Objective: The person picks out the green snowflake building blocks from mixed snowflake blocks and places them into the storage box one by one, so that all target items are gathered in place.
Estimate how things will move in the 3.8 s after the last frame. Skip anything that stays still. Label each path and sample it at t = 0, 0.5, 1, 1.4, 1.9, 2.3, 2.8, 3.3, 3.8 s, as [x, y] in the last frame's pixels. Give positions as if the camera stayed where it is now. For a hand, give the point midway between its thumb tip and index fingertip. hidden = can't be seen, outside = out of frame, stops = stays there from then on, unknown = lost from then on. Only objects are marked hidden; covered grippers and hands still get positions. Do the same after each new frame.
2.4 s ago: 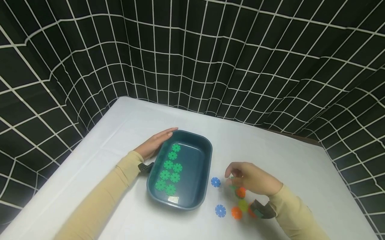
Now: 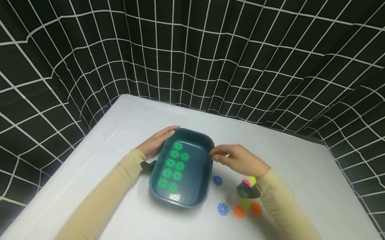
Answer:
green snowflake block: hidden hidden hidden hidden [250, 183] [241, 161] [212, 142] [189, 146] [186, 148]
orange snowflake block: [243, 191] [243, 191] [241, 188] [236, 188] stops
right hand: [215, 158] [250, 193] [242, 190] [242, 189] [251, 183] [243, 160] [213, 141] [191, 146] [189, 147]

